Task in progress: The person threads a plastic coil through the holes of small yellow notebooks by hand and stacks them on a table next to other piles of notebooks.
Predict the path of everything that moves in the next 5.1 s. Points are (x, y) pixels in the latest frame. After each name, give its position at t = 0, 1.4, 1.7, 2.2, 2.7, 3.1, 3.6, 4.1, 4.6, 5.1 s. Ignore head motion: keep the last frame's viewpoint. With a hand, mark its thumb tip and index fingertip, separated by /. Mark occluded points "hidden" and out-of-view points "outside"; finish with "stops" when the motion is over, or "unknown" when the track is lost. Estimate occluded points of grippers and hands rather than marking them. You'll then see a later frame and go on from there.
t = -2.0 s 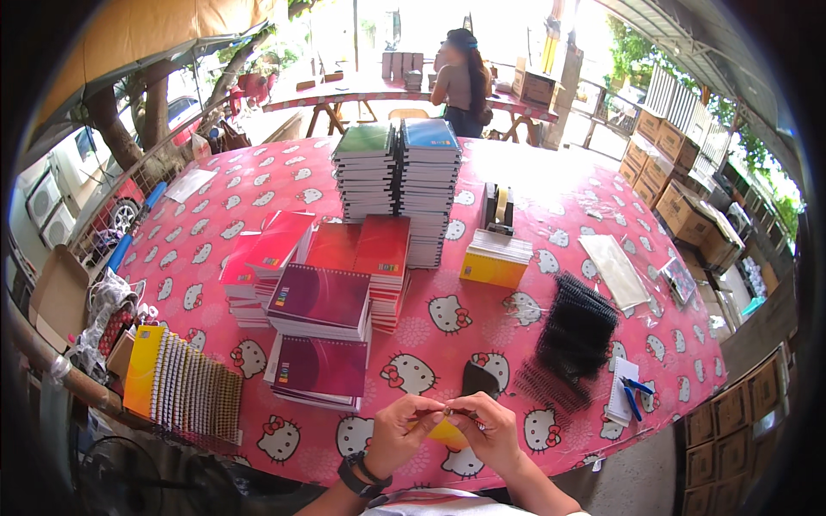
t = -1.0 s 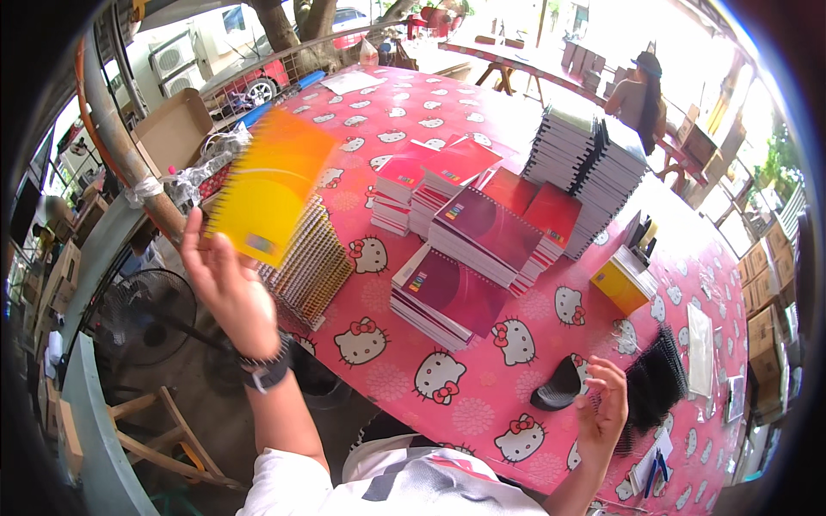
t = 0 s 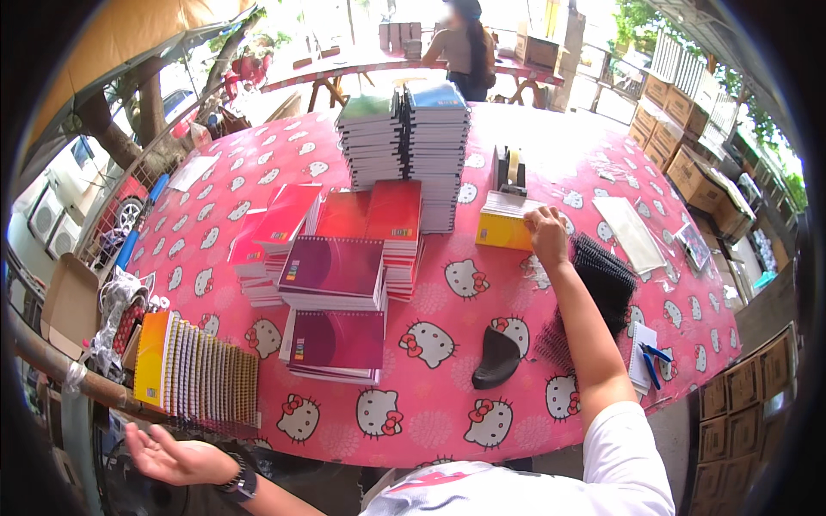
small yellow notebook: (511, 206) (455, 411) (457, 411) (460, 408) (466, 417) (469, 413) (455, 408) (455, 397) (467, 396) (467, 395)
small bundle of white punched pages: (641, 357) (641, 357) (640, 361) (634, 369) (660, 321) (487, 386) (460, 404) hidden hidden hidden
left hand: (149, 427)/(128, 426) (448, 428)/(459, 423) (450, 422)/(454, 416) (448, 413)/(451, 408) (453, 418)/(459, 411) (457, 418)/(466, 401) (442, 415)/(424, 384) (441, 409)/(428, 386) (466, 406)/(478, 397) (475, 401)/(480, 393)
right hand: (529, 222)/(528, 217) (644, 359)/(658, 338) (641, 346)/(646, 329) (637, 361)/(648, 346) (669, 317)/(674, 311) (511, 395)/(520, 384) (476, 422)/(482, 402) (481, 395)/(482, 392) (510, 375)/(510, 374) (537, 375)/(528, 363)

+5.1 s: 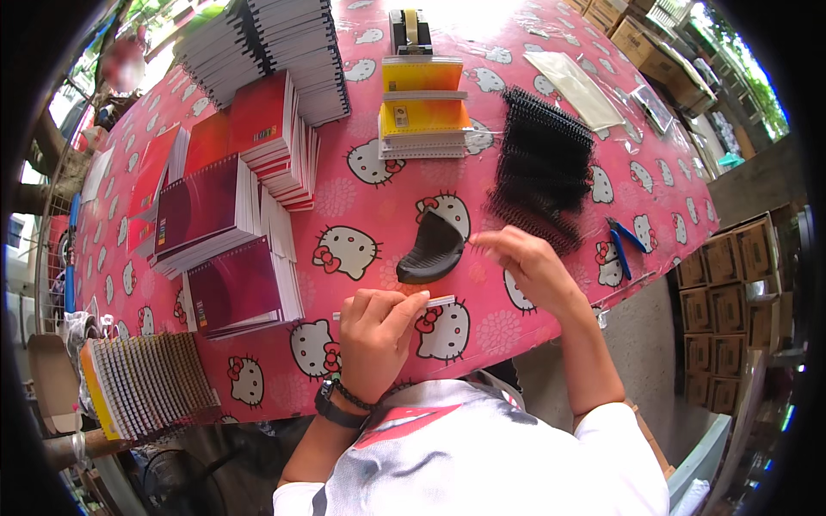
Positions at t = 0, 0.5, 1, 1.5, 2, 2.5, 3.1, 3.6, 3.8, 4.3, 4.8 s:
small yellow notebook: (407, 304) (417, 305) (367, 311) (370, 307) (396, 312) (407, 319) (419, 299) (427, 294) (432, 294) (414, 320) (391, 344)
black curved rubber tool: (432, 248) (432, 248) (432, 248) (451, 244) (477, 317) (458, 313) (434, 272) (418, 280) (430, 247) (427, 270) (427, 270)
black plastic spiral coil: (510, 248) (497, 299) (495, 318) (497, 333) (469, 333) (473, 332) (453, 294) (442, 287) (442, 282) (418, 298) (396, 325)
left hand: (419, 310)/(422, 299) (420, 309)/(423, 300) (453, 332)/(444, 312) (453, 334)/(448, 315) (422, 327)/(411, 317) (431, 325)/(411, 276) (403, 297)/(378, 266) (405, 291)/(386, 274) (409, 290)/(389, 271) (398, 308)/(385, 298) (389, 337)/(366, 331)
right hand: (492, 260)/(477, 247) (469, 307)/(459, 294) (459, 280)/(450, 237) (454, 273)/(448, 238) (486, 326)/(458, 305) (468, 316)/(447, 301) (453, 289)/(435, 270) (428, 288)/(417, 264) (430, 265)/(428, 220) (394, 327)/(397, 302) (378, 350)/(381, 329)

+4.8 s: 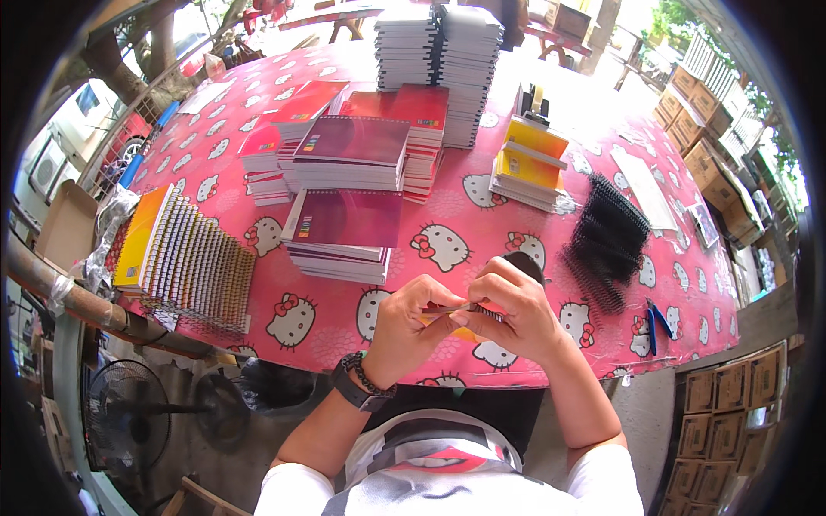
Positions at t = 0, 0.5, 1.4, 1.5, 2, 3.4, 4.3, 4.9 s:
small yellow notebook: (462, 324) (399, 323) (129, 238) (136, 239) stops
stack of unbound yellow notebooks: (530, 165) (530, 165) (530, 165) (530, 165) (530, 165) (524, 146) (519, 161) (522, 163)
black plastic spiral coil: (472, 308) (381, 306) (141, 246) (141, 248) (141, 248) hidden hidden hidden
left hand: (465, 314)/(449, 302) (398, 311)/(366, 295) (109, 263)/(100, 245) (112, 258)/(110, 241) (89, 309)/(80, 292) (506, 272)/(513, 260) (509, 277)/(514, 268) (505, 278)/(511, 269)
right hand: (458, 317)/(470, 297) (404, 312)/(385, 295) (152, 172)/(157, 164) (160, 176)/(164, 166) (177, 225)/(164, 193) (539, 172)/(547, 128) (529, 192)/(536, 141) (536, 175)/(540, 152)

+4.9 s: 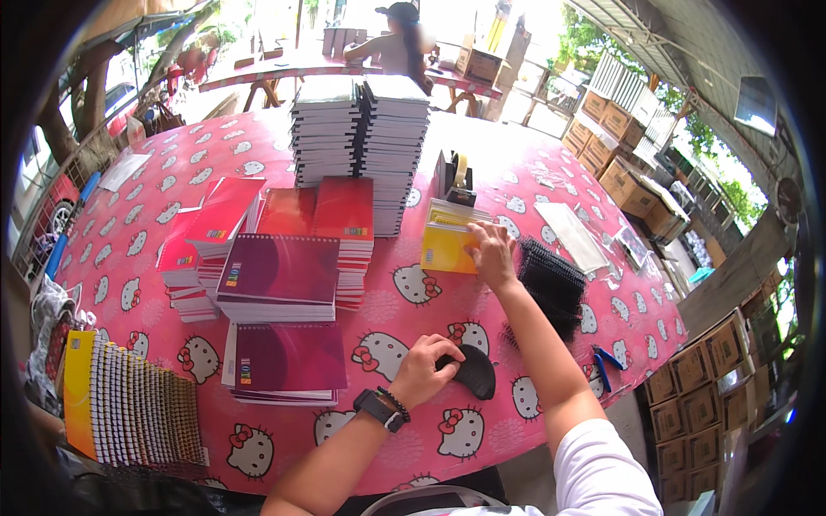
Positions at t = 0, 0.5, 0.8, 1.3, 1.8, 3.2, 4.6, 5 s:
small yellow notebook: (454, 217) (475, 223) (432, 326) (401, 415) (432, 415) (444, 412) (414, 423) (405, 415)
black plastic spiral coil: hidden hidden hidden hidden hidden (478, 406) (498, 422) (507, 429)
left hand: (453, 367)/(457, 358) (450, 357)/(452, 342) (418, 334)/(403, 309) (396, 416)/(379, 393) (422, 420)/(434, 408) (442, 417)/(450, 400) (464, 435)/(465, 422) (466, 435)/(461, 423)
right hand: (466, 250)/(468, 225) (489, 234)/(495, 224) (469, 334)/(473, 323) (429, 407)/(432, 393) (502, 354)/(508, 344) (481, 396)/(481, 375) (491, 397)/(493, 373) (489, 395)/(467, 362)

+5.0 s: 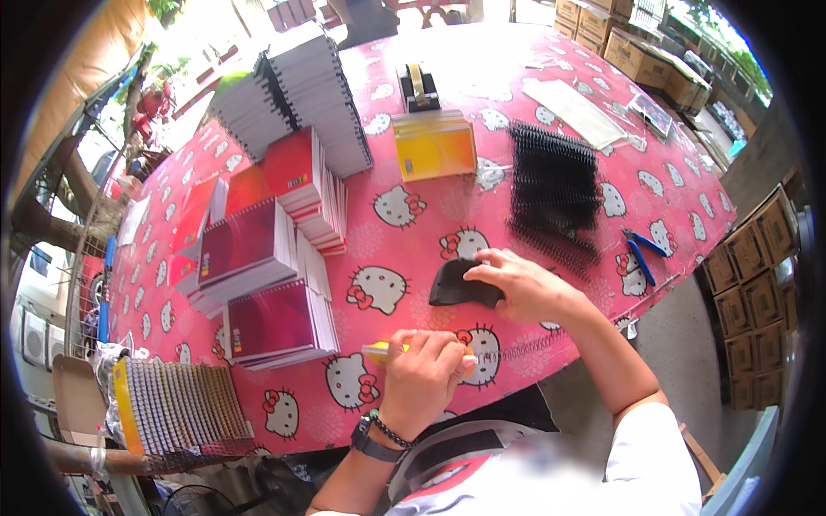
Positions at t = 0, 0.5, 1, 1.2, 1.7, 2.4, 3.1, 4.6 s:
small yellow notebook: (400, 350) (395, 356) (429, 356) (439, 354) (427, 359) (431, 354) (426, 344) (337, 460)
black curved rubber tool: (463, 284) (452, 314) (486, 322) (480, 327) (463, 320) (431, 316) (413, 298) (413, 298)
black plastic spiral coil: (519, 350) (521, 354) (500, 360) (496, 363) (489, 361) (459, 353) (430, 328) (288, 457)
left hand: (473, 362)/(464, 350) (473, 372)/(457, 351) (444, 360)/(433, 351) (448, 365)/(437, 353) (446, 362)/(401, 312) (435, 359)/(400, 344) (419, 345)/(409, 331) (320, 428)/(263, 373)
right hand: (504, 309)/(470, 277) (471, 339)/(430, 295) (497, 351)/(475, 331) (486, 354)/(471, 334) (467, 341)/(458, 319) (442, 338)/(434, 319) (433, 343)/(426, 317) (326, 444)/(298, 391)

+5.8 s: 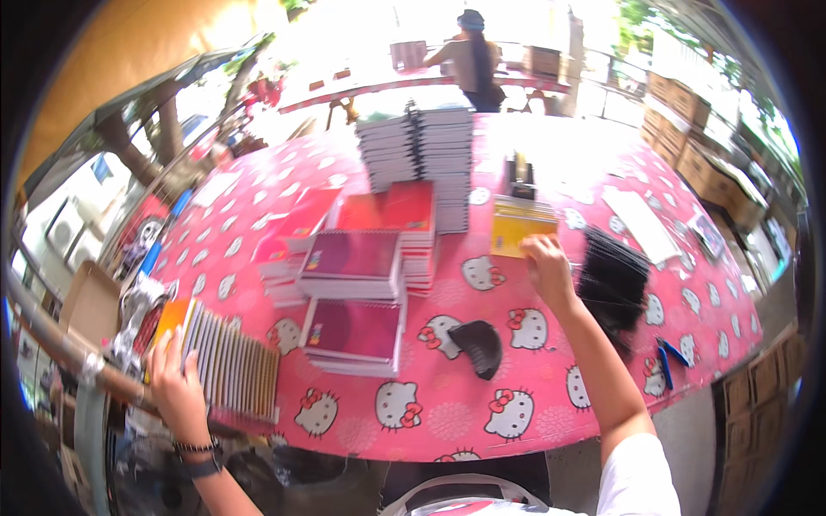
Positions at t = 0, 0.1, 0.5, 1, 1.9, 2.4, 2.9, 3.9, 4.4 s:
small yellow notebook: hidden hidden (530, 224) (474, 399) (489, 391) (485, 387) (451, 393) (445, 390) (472, 403)
black curved rubber tool: (478, 347) (478, 347) (478, 347) (478, 347) (478, 347) (478, 347) (478, 347) (502, 346) (519, 402)
black plastic spiral coil: hidden hidden hidden hidden (575, 340) (542, 375) (532, 397) (553, 425) (533, 423)
left hand: (189, 354)/(176, 328) (199, 358)/(189, 336) (435, 402)/(438, 386) (467, 408)/(458, 375) (480, 397)/(497, 384) (482, 389)/(495, 379) (514, 405)/(515, 389) (515, 419)/(512, 403) (486, 414)/(488, 380)
right hand: (525, 263)/(520, 251) (536, 238)/(533, 218) (549, 218)/(550, 214) (506, 390)/(506, 385) (569, 347)/(571, 337) (534, 384)/(531, 372) (536, 398)/(522, 375) (505, 372)/(494, 342) (528, 405)/(512, 387)

